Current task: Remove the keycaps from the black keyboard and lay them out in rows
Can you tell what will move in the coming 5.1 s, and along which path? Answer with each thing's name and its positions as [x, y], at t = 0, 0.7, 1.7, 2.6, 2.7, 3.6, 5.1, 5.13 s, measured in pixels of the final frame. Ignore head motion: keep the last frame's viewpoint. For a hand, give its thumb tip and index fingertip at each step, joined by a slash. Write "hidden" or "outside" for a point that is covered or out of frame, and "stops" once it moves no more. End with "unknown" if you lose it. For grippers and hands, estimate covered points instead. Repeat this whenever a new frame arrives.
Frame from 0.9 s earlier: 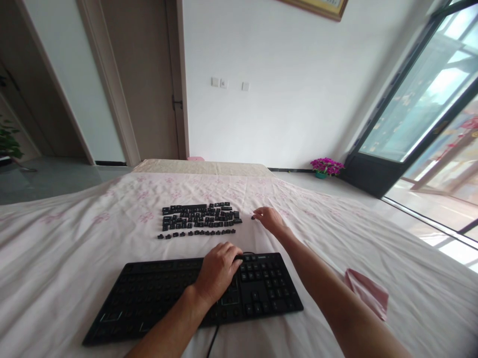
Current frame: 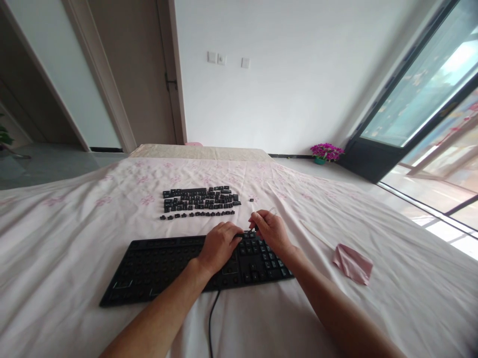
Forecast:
wire keycap puller: [258, 225] [256, 223] [255, 219] [250, 227] [251, 226] [252, 225] [256, 217] [258, 214]
left hand: [240, 239]/[243, 235] [238, 238]/[243, 234] [240, 241]/[245, 235] [240, 238]/[238, 238] [239, 239]/[241, 237] [248, 231]/[247, 239] [242, 226]/[239, 213] [242, 227]/[240, 213]
right hand: [253, 212]/[250, 222] [247, 220]/[243, 222] [242, 219]/[244, 224] [238, 234]/[237, 238] [241, 233]/[239, 238] [244, 220]/[246, 238] [249, 221]/[249, 221] [251, 217]/[251, 217]

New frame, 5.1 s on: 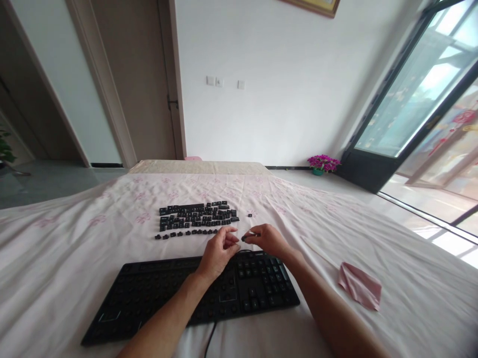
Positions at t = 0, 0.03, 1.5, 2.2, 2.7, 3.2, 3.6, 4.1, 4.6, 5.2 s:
wire keycap puller: [254, 234] [256, 230] [258, 213] [259, 214] [259, 213] [265, 210] [272, 229] [266, 241] [262, 241] [262, 239]
black keycap: [244, 238] [246, 233] [253, 216] stops
left hand: [239, 245]/[236, 231] [239, 245]/[237, 231] [240, 251]/[244, 242] [240, 251]/[245, 245] [240, 251]/[245, 245] [241, 251]/[245, 246] [241, 252]/[245, 248] [241, 254]/[245, 249] [240, 254]/[245, 249] [244, 258]/[248, 250]
right hand: [247, 239]/[247, 238] [249, 235]/[249, 234] [252, 219]/[251, 217] [256, 221]/[252, 216] [255, 221]/[252, 216] [259, 206]/[256, 214] [266, 222]/[260, 230] [254, 237]/[254, 242] [249, 242]/[253, 245] [249, 237]/[251, 239]

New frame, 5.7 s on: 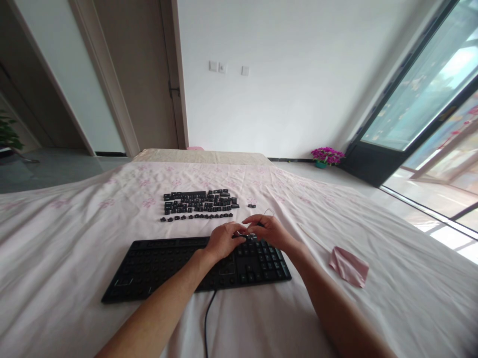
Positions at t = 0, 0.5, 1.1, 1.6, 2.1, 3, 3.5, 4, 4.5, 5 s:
wire keycap puller: [261, 222] [261, 220] [258, 225] [262, 225] [260, 230] [252, 224] [255, 224] [255, 225] [256, 224] [270, 204]
black keycap: hidden hidden hidden hidden hidden [246, 222] [246, 223] [246, 225] [248, 227] [262, 206]
left hand: [244, 239]/[248, 233] [245, 238]/[246, 238] [244, 238]/[244, 238] [246, 240]/[247, 236] [253, 235]/[251, 240] [248, 229]/[246, 216] [248, 225]/[244, 212] [248, 226]/[244, 210] [248, 231]/[246, 213] [245, 231]/[246, 214]
right hand: [248, 229]/[243, 224] [252, 223]/[250, 228] [248, 230]/[246, 236] [252, 229]/[249, 236] [253, 227]/[251, 236] [251, 223]/[246, 222] [249, 225]/[246, 225] [249, 225]/[248, 223] [249, 230]/[249, 226] [264, 207]/[263, 205]

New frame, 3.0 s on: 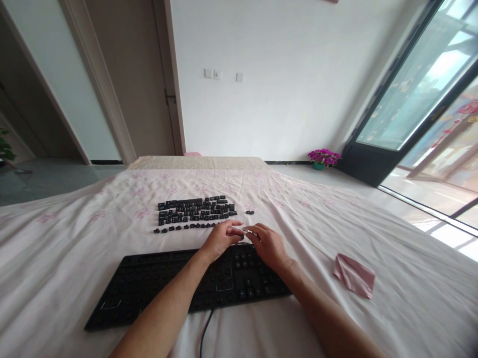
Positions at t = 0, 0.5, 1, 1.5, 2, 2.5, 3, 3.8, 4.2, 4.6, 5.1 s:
wire keycap puller: [250, 233] [253, 233] [253, 233] [254, 233] [268, 210] [265, 209] [266, 218] [244, 241] [243, 249] [247, 245] [245, 250]
black keycap: [243, 231] [244, 232] [244, 234] [245, 236] [260, 212] [256, 212] stops
left hand: [245, 239]/[244, 224] [245, 234]/[241, 219] [245, 236]/[242, 218] [246, 241]/[244, 221] [243, 240]/[243, 222] [243, 240]/[246, 226] [241, 231]/[244, 231] [228, 247]/[232, 247] [231, 252]/[233, 253] [237, 260]/[237, 259] [239, 257]/[237, 257]
right hand: [249, 233]/[244, 230] [247, 234]/[244, 234] [247, 234]/[245, 232] [247, 239]/[247, 235] [263, 213]/[262, 211] [260, 213]/[257, 209] [264, 209]/[256, 221] [234, 243]/[228, 255] [232, 251]/[230, 264] [240, 245]/[236, 259] [244, 245]/[237, 257]

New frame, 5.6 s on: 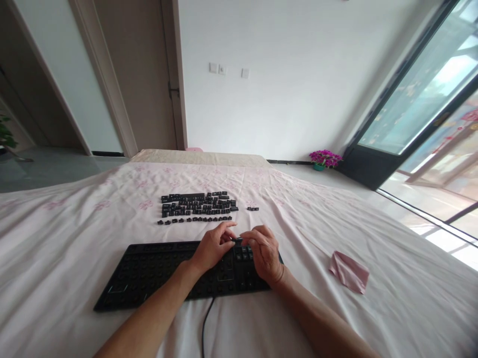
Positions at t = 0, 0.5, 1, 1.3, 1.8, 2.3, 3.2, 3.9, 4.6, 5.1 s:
wire keycap puller: [249, 239] [244, 237] [240, 239] [241, 237] [260, 210] [258, 210] [256, 230] [251, 243] [247, 237] [257, 228]
black keycap: [238, 241] [232, 237] [231, 238] [234, 240] [252, 213] stops
black keycap: hidden hidden hidden hidden hidden hidden hidden hidden [239, 239] [249, 228]
left hand: [233, 243]/[237, 225] [231, 241]/[232, 220] [234, 240]/[231, 219] [234, 242]/[233, 220] [231, 246]/[240, 241] [232, 245]/[240, 244] [234, 247]/[241, 246] [247, 247]/[243, 252] [238, 241]/[239, 225] [238, 241]/[238, 222]
right hand: [252, 239]/[240, 238] [249, 236]/[239, 231] [237, 239]/[233, 236] [237, 239]/[236, 240] [255, 210]/[254, 210] [253, 209]/[251, 209] [247, 231]/[242, 243] [248, 239]/[245, 253] [253, 232]/[242, 227] [251, 228]/[249, 227]

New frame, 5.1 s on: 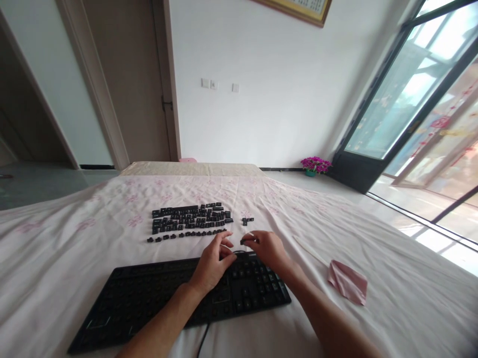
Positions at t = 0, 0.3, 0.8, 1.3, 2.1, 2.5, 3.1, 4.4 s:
wire keycap puller: [252, 240] [261, 222] [258, 222] [265, 220] [250, 253] [249, 257] [257, 252] [254, 243]
black keycap: [243, 242] [253, 224] [249, 224] stops
black keycap: hidden hidden hidden hidden hidden hidden [247, 265] [246, 244]
left hand: [233, 255]/[232, 235] [231, 255]/[233, 236] [231, 256]/[235, 241] [232, 257]/[237, 245] [244, 268]/[241, 268] [245, 266]/[241, 269] [247, 263]/[243, 265] [241, 256]/[238, 234]
right hand: [246, 241]/[243, 239] [256, 225]/[255, 224] [252, 223]/[252, 222] [263, 211]/[256, 221] [243, 260]/[237, 266] [242, 264]/[234, 271] [247, 250]/[245, 266] [249, 243]/[249, 243]

